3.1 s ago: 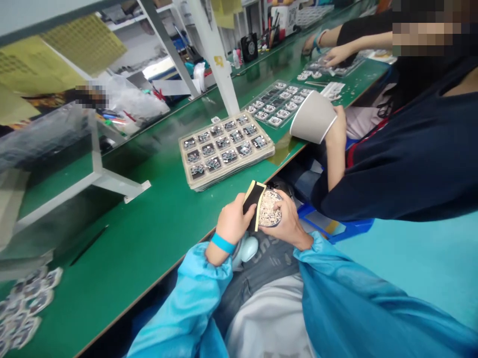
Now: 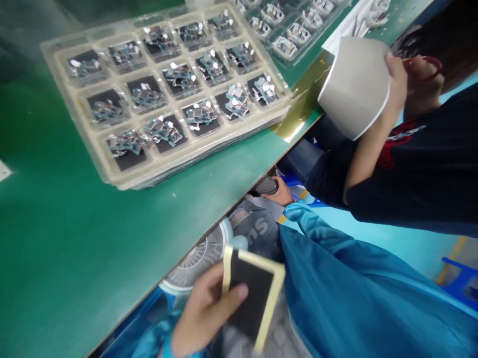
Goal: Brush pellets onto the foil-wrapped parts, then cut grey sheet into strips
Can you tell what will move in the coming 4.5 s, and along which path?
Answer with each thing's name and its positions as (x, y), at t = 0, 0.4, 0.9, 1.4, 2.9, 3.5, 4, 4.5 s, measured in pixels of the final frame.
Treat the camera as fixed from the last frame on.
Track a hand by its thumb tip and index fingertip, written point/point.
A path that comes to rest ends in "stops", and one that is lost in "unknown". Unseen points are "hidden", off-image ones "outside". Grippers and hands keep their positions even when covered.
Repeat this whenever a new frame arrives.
black sheet with yellow backing: (252, 296) (276, 270) (268, 272) (263, 270) (218, 309) (91, 258) (61, 279) (66, 278)
round grey perforated dish: (267, 186) (269, 185) (266, 183) (267, 185) (277, 222) (108, 247) (60, 221) (74, 223)
left hand: (248, 269)/(249, 256) (268, 273)/(272, 256) (259, 281)/(262, 259) (256, 280)/(258, 260) (199, 302)/(206, 265) (130, 282)/(106, 257) (131, 282)/(85, 271) (132, 280)/(80, 272)
right hand: (263, 196)/(272, 179) (266, 195)/(277, 184) (262, 193)/(272, 172) (266, 186)/(269, 176) (268, 255)/(292, 215) (141, 286)/(103, 239) (87, 250)/(18, 203) (105, 239)/(31, 194)

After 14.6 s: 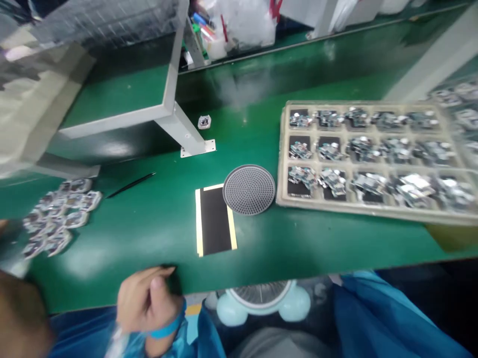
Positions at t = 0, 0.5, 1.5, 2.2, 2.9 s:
yellow drink bottle: hidden (375, 324) hidden outside outside
left hand: (162, 273)/(171, 270) (198, 344)/(203, 335) unknown

